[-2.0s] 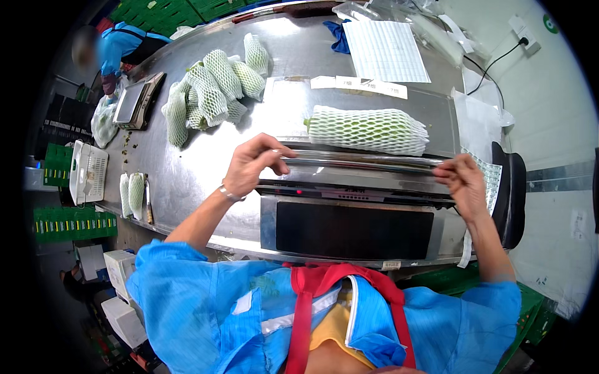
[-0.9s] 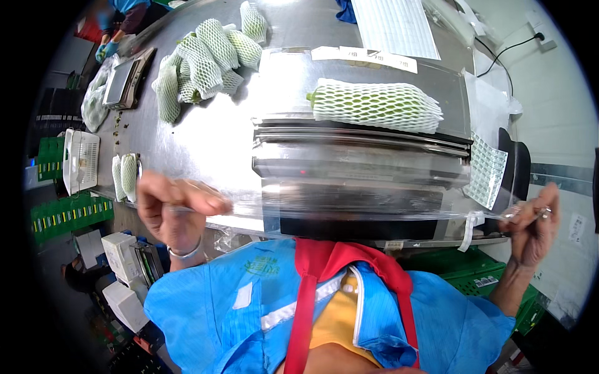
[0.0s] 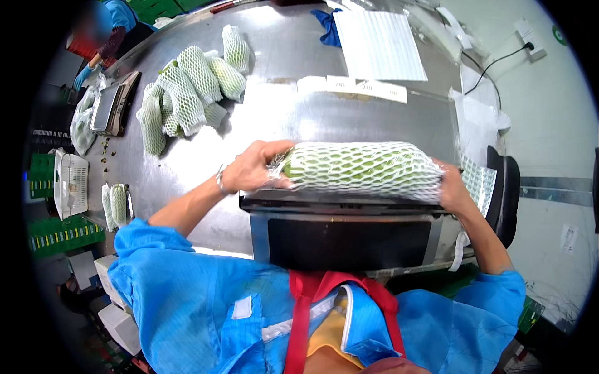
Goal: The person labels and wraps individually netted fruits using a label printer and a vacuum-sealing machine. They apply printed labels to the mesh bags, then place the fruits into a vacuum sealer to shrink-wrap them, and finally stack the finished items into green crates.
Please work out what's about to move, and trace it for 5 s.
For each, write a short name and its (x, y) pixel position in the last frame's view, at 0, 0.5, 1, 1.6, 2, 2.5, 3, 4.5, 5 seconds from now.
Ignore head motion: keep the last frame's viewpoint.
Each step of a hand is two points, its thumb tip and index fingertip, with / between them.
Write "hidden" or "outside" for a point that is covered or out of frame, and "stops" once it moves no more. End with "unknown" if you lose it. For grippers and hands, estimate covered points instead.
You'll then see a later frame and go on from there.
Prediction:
green fruit in white foam net: (360, 170) (336, 260) (345, 242) (295, 322) (317, 320) outside (460, 337) hidden hidden
green fruit in white foam net: (183, 98) (183, 98) (183, 98) hidden hidden hidden hidden (335, 142) (327, 146)
sheet of clear cling film: (360, 170) (338, 254) (344, 238) (295, 322) (314, 315) outside (460, 336) hidden hidden
left hand: (291, 189)/(301, 158) (267, 251)/(276, 256) (296, 208)/(291, 206) (298, 344)/(307, 349) (298, 284)/(317, 305) outside/(460, 364) (449, 339)/(455, 331) (298, 153)/(342, 113) (246, 173)/(265, 166)
right hand: (420, 189)/(416, 163) (398, 259)/(391, 261) (399, 228)/(399, 231) (314, 296)/(305, 282) (324, 331)/(323, 300) outside/(456, 365) (461, 338)/(455, 329) (428, 202)/(423, 195) (431, 184)/(416, 180)

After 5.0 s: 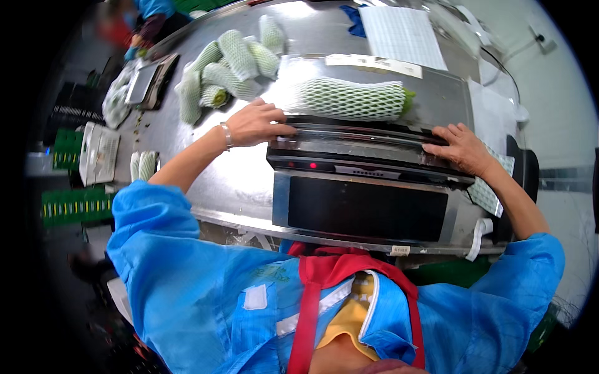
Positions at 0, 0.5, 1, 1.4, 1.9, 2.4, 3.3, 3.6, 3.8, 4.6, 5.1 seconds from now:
green fruit in white foam net: (351, 99) (351, 99) (351, 99) (351, 99) (351, 99) (338, 99) (352, 166) (352, 177) (352, 199) (230, 200) (237, 210)
sheet of clear cling film: (360, 145) (354, 140) (355, 148) (343, 148) (350, 86) (342, 92) (354, 169) (350, 179) (350, 200) (229, 200) (234, 208)
left hand: (275, 135)/(294, 127) (269, 136)/(271, 137) (261, 136)/(263, 139) (176, 155)/(180, 141) (278, 93)/(311, 73) (284, 112)/(309, 70) (308, 160)/(310, 157) (305, 191)/(302, 164) (307, 216)/(304, 188) (200, 185)/(210, 180) (207, 142)/(209, 133)
right hand: (447, 154)/(432, 148) (443, 140)/(440, 144) (454, 149)/(451, 153) (524, 165)/(518, 165) (438, 92)/(424, 70) (417, 112)/(405, 73) (419, 149)/(413, 165) (415, 182)/(419, 155) (394, 218)/(408, 179) (256, 206)/(261, 196) (482, 125)/(485, 130)

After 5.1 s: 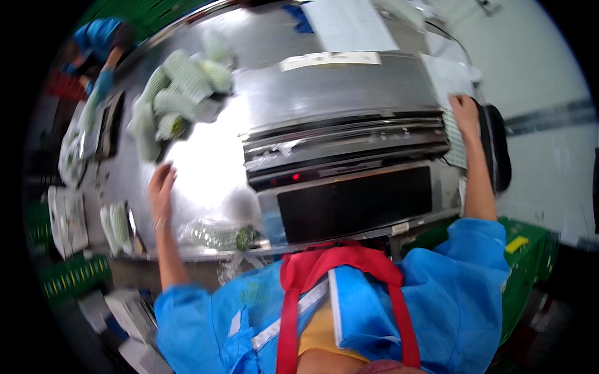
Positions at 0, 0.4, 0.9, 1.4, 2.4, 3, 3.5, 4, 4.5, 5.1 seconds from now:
steel wrapping machine lid: (337, 89) (331, 92) (340, 88) (332, 62) (323, 27) stops
yellow cling film roll: hidden hidden hidden (324, 126) outside (157, 179) (137, 154) (106, 127) (141, 24) (131, 186)
left hand: (176, 177)/(175, 167) (237, 135)/(239, 137) (229, 148)/(229, 150) (231, 136)/(224, 129) (296, 81)/(292, 40) (164, 216)/(179, 197) (179, 177)/(205, 154) (174, 138)/(185, 117) (235, 19)/(233, 19) (213, 65)/(218, 61)
right hand: (447, 95)/(449, 99) (444, 113)/(445, 115) (442, 106)/(445, 108) (456, 47)/(451, 48) outside (337, 82)/(325, 78) (219, 216)/(194, 171) (215, 217)/(209, 182) (278, 229)/(280, 214) (268, 235)/(268, 220)

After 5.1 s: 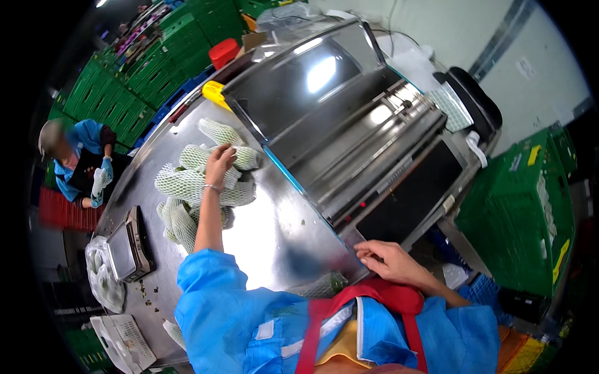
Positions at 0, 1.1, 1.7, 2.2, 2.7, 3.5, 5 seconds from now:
green fruit in white foam net: (320, 286) (320, 286) (320, 286) (320, 286) (311, 292) (310, 301) (349, 258)
sheet of clear cling film: (320, 286) (320, 286) (320, 286) (320, 286) (311, 292) (311, 301) (336, 310)
left hand: (232, 147)/(232, 143) (253, 336)/(248, 333) (373, 353)/(364, 351) (315, 341)/(305, 337) (270, 304)/(263, 301) (278, 301)/(285, 269) (346, 265)/(332, 254)
right hand: (366, 260)/(359, 248) (453, 323)/(450, 320) (513, 361)/(514, 357) (444, 336)/(441, 338) (339, 276)/(338, 262) (317, 284)/(314, 275) (342, 255)/(334, 260)

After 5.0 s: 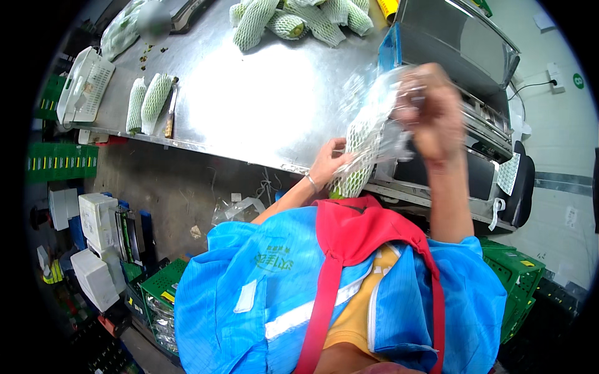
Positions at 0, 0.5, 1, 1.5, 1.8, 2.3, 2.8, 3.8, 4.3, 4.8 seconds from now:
green fruit in white foam net: (360, 154) (327, 139) (348, 121) (330, 147) (330, 145) (328, 139) (324, 122) stops
sheet of clear cling film: (379, 117) (434, 191) hidden hidden hidden hidden hidden hidden hidden hidden
left hand: (353, 156)/(346, 141) (326, 138)/(322, 119) (331, 116)/(351, 118) (318, 171)/(312, 149) (308, 175)/(307, 171) (328, 164)/(312, 142) (285, 27)/(278, 19) outside outside outside
right hand: (434, 83)/(420, 81) (469, 211)/(469, 217) (362, 160)/(371, 132) (348, 162)/(349, 162) (346, 169)/(346, 171) (325, 167)/(337, 145) (354, 181)/(342, 175) (375, 129)/(367, 123) (366, 117)/(360, 110) unknown

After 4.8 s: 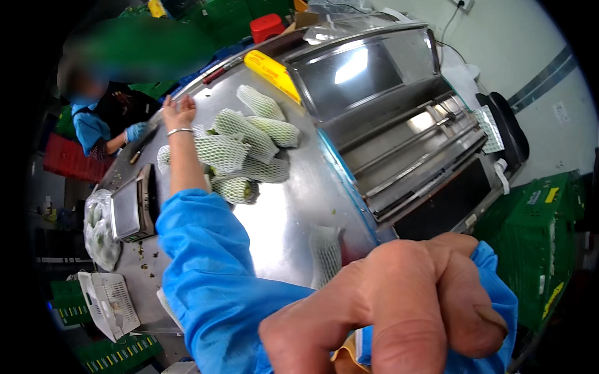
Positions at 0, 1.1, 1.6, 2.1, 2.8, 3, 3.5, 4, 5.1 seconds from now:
thick yellow cling film roll: hidden hidden (166, 33) (166, 33) (145, 141) (129, 168) (208, 338) (347, 366) hidden
clear plastic roll wrapper: hidden hidden hidden hidden (147, 142) (129, 167) (205, 298) (330, 326) (438, 320)
left hand: (168, 95)/(174, 102) (173, 78)/(184, 82) (181, 90)/(201, 101) (169, 106)/(191, 109) (141, 171)/(139, 180) (131, 202)/(123, 211) (197, 353)/(165, 325) (303, 345)/(309, 311) unknown
right hand: (488, 279)/outside (423, 221)/(401, 243) (414, 226)/(399, 238) (415, 226)/(406, 232) (344, 211)/(345, 214) (262, 126)/(260, 128) (309, 262)/(297, 261) (294, 290)/(270, 266) (538, 317)/(528, 318)

